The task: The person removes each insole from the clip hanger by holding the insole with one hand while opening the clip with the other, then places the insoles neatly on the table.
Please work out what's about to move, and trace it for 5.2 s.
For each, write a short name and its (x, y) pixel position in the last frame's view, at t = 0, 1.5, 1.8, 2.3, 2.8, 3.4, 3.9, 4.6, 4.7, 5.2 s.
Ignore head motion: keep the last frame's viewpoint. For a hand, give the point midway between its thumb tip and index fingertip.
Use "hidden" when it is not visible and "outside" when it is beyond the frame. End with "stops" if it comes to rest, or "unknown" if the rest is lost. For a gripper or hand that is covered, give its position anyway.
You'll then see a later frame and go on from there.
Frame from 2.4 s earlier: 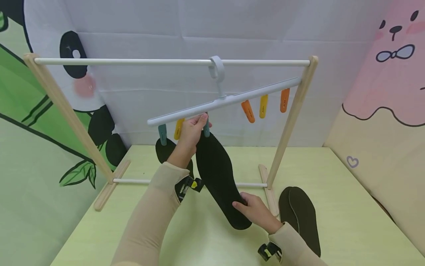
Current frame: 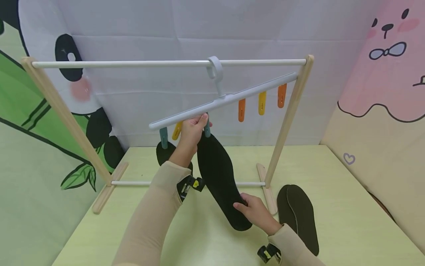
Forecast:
black insole: (220, 180) (223, 181) (223, 182) (226, 182) (227, 182) (229, 182) (232, 179) (235, 181) stops
right hand: (228, 203) (230, 206) (231, 206) (233, 206) (234, 207) (236, 206) (238, 204) (241, 206) stops

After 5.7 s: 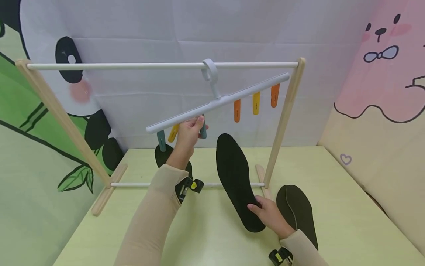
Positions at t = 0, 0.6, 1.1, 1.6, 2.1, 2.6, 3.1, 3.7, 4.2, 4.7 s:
black insole: (236, 180) (238, 179) (244, 178) (251, 180) (252, 181) (256, 181) (260, 183) (268, 185) (272, 186) (277, 186)
right hand: (241, 204) (244, 204) (249, 202) (254, 202) (255, 203) (260, 204) (265, 206) (271, 208) (275, 208) (279, 209)

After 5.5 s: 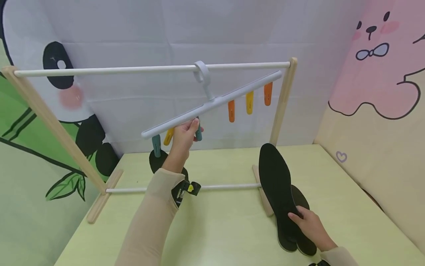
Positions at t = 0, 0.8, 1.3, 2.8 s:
black insole: (278, 190) (284, 191) (289, 193) (308, 198)
right hand: (282, 212) (288, 212) (293, 213) (310, 219)

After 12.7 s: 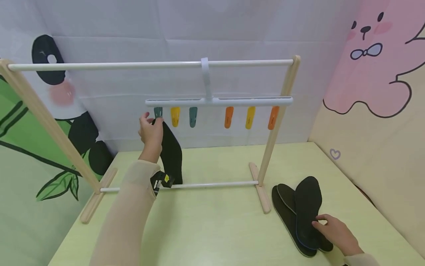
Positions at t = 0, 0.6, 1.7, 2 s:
black insole: (171, 152) (173, 157) (193, 176) (195, 172)
left hand: (149, 115) (155, 126) (163, 133) (164, 135)
right hand: (307, 220) (295, 210) (247, 198) (233, 201)

